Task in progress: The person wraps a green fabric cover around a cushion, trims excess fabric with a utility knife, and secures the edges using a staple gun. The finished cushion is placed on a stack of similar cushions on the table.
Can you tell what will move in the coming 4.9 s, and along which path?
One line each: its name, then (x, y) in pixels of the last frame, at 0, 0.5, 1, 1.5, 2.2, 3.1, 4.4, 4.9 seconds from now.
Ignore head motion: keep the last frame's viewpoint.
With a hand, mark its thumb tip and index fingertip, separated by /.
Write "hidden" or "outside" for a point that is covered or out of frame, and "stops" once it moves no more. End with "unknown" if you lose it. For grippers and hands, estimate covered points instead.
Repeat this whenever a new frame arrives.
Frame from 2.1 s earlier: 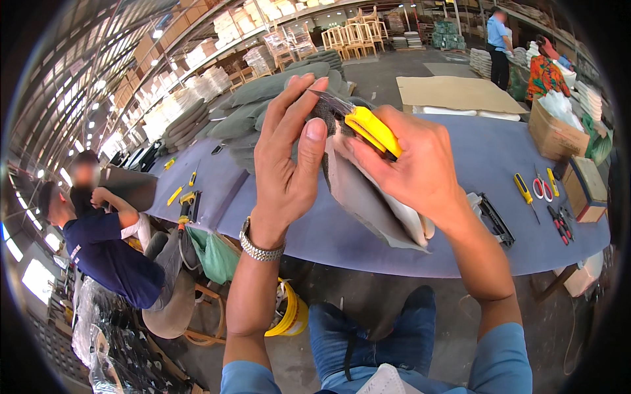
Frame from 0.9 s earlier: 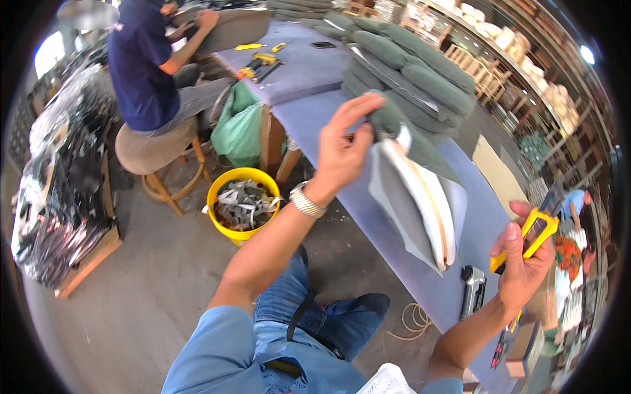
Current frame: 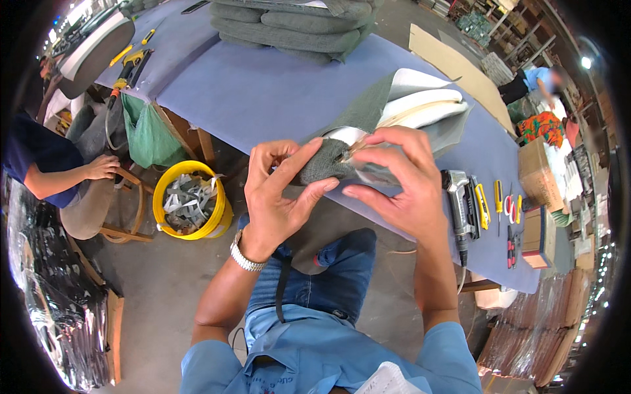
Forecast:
green fabric-covered cushion: (389, 123) (381, 131) (379, 137) (381, 127) (427, 100) (418, 91) (427, 185) (457, 154)
left hand: (332, 186)/(317, 143) (340, 196)/(331, 145) (334, 195)/(329, 163) (337, 195)/(321, 163) (255, 34)/(292, 60) unknown
right hand: (348, 190)/(359, 156) (346, 183)/(353, 172) (336, 187)/(354, 181) (324, 181)/(361, 172) (326, 49)/(347, 68) (476, 80)/(465, 57) (452, 166)/(446, 160) (459, 142)/(459, 121)

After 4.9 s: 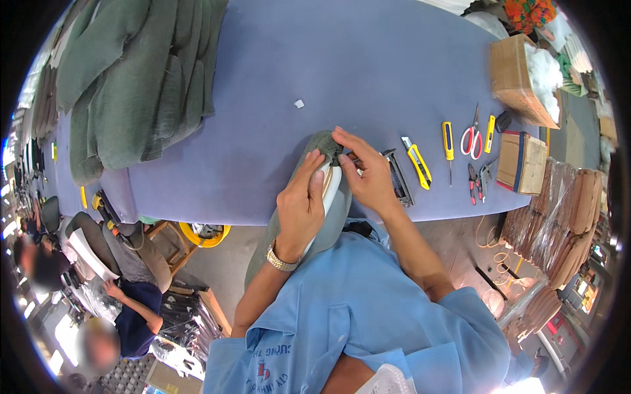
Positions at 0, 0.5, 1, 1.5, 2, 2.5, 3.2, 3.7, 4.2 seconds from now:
green fabric-covered cushion: (323, 207) (312, 204) (300, 212) (320, 207) (330, 207) (310, 214) (307, 228) (272, 212) (242, 169)
left hand: (320, 172)/(320, 156) (333, 185)/(331, 170) (304, 132)/(315, 130) (337, 156)/(339, 128) (343, 177)/(333, 136) (336, 182)/(327, 138) (228, 287)/(237, 255) (159, 300)/(199, 261) (194, 226)/(203, 215)
right hand: (342, 159)/(336, 132) (338, 169)/(339, 170) (334, 168)/(338, 170) (342, 161)/(335, 169) (340, 158)/(344, 175) (339, 144)/(346, 157) (380, 101)/(353, 110) (384, 83)/(347, 93) (325, 124)/(327, 114)

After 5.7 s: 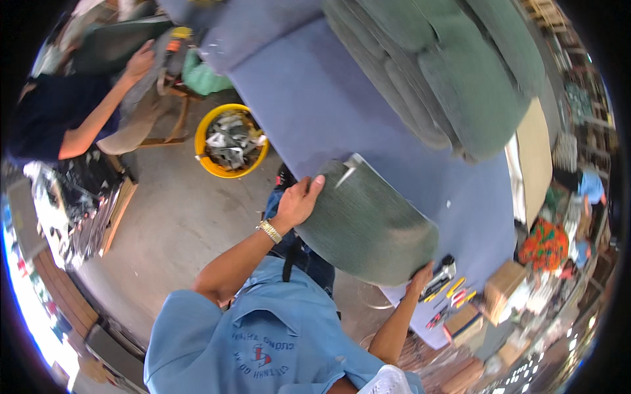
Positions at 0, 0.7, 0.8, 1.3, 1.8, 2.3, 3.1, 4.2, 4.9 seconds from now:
green fabric-covered cushion: (367, 222) (367, 220) (363, 232) (389, 239) (371, 226) (376, 231) (379, 235) (393, 226) (395, 219)
left hand: (321, 178)/(310, 189) (278, 203)/(301, 184) (286, 228)/(289, 195) (422, 228)/(447, 206) (317, 243)/(326, 231) (321, 232)/(336, 226) (326, 228)/(351, 221) (324, 218)/(343, 207) (337, 219)/(333, 188)
right hand: (431, 262)/(426, 262) (432, 266)/(435, 259) (427, 277)/(426, 265) (319, 264)/(325, 252) (354, 268)/(347, 258) (345, 255)/(330, 261) (358, 244)/(346, 249) (350, 225)/(335, 227) (340, 226)/(332, 218)

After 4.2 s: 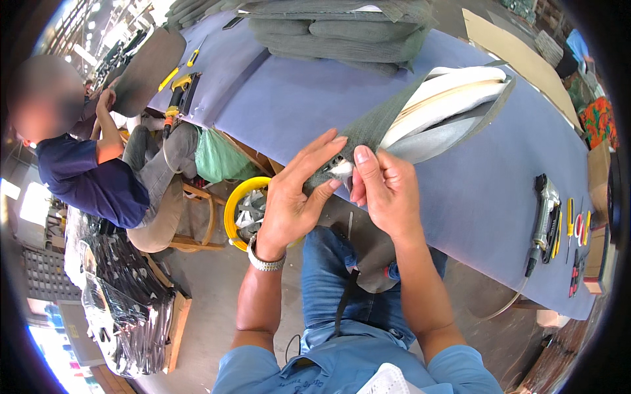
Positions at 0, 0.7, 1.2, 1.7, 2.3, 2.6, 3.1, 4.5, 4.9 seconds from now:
green fabric-covered cushion: (414, 123) (423, 134) (420, 151) (427, 152) (422, 147) (419, 145) (413, 147) (431, 167) (428, 157)
silver pneumatic staple gun: (545, 219) (545, 219) (545, 219) (548, 198) (441, 231) (422, 226) (420, 223) (530, 213) (529, 199)
left hand: (336, 180)/(339, 139) (357, 178)/(332, 148) (358, 178)/(339, 145) (376, 174)/(353, 142) (370, 181)/(353, 148) (368, 186)/(354, 148) (359, 196)/(354, 150) (381, 211)/(366, 159) (366, 221)/(352, 138)
right hand: (358, 149)/(354, 181) (363, 180)/(355, 187) (451, 205)/(450, 193) (544, 216)/(556, 202) (429, 251)/(427, 238) (411, 249)/(413, 228) (402, 257)/(402, 237) (525, 224)/(535, 210) (527, 202)/(535, 193)

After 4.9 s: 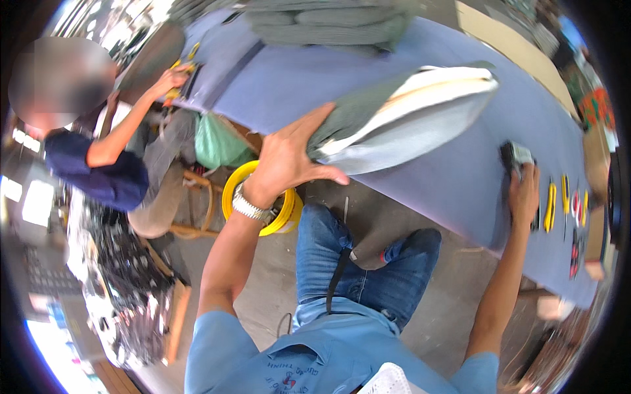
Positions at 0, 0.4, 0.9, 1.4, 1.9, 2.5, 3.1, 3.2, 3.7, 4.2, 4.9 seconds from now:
green fabric-covered cushion: (399, 118) (398, 131) (394, 121) (418, 176) (423, 172) (426, 179) (411, 174) (416, 175) (428, 174) (461, 178) (465, 166)
silver pneumatic staple gun: (519, 169) (525, 171) (522, 186) stops
left hand: (346, 182)/(327, 105) (303, 171)/(330, 135) (275, 154)/(302, 115) (271, 193)/(296, 144) (415, 246)/(457, 189) (400, 241)/(452, 216) (377, 224)/(437, 201) (385, 219)/(446, 190) (390, 189)/(454, 173) (446, 181)/(491, 160) (514, 174)/(508, 156)
right hand: (517, 173)/(525, 164) (515, 166)/(524, 161) (471, 108)/(469, 119) (481, 226)/(484, 221) (437, 227)/(430, 250) (437, 239)/(424, 254) (428, 233)/(417, 237) (429, 229)/(419, 233) (443, 217)/(430, 221) (502, 197)/(485, 201) (502, 177)/(489, 181)

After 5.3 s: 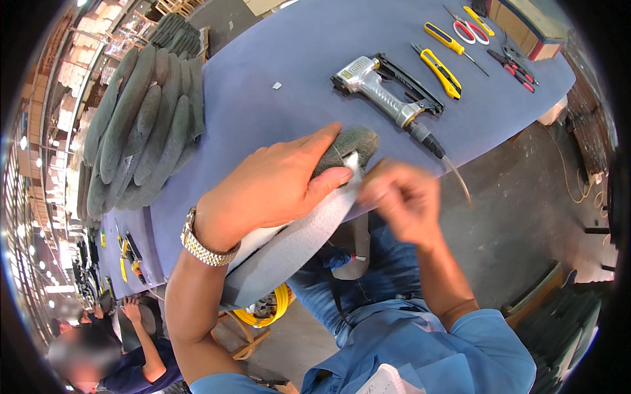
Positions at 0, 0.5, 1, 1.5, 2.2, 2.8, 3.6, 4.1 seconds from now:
green fabric-covered cushion: (296, 212) (310, 217) (312, 226) (308, 228) (301, 236) (304, 234) (231, 175) (247, 195)
silver pneumatic staple gun: (386, 93) (376, 78) (441, 223) (418, 228) (431, 235) (418, 201) (397, 97) (321, 43)
left hand: (344, 176)/(336, 126) (355, 190)/(342, 136) (354, 197)/(345, 140) (344, 199)/(347, 142) (354, 203)/(349, 148) (348, 185)/(345, 143) (263, 86)/(243, 109) (223, 233)/(214, 182)
right hand: (365, 191)/(368, 193) (383, 103)/(387, 74) (414, 258)/(417, 231) (391, 262)/(394, 241) (399, 264)/(397, 247) (391, 229)/(390, 212) (380, 121)/(374, 86) (325, 89)/(312, 80)

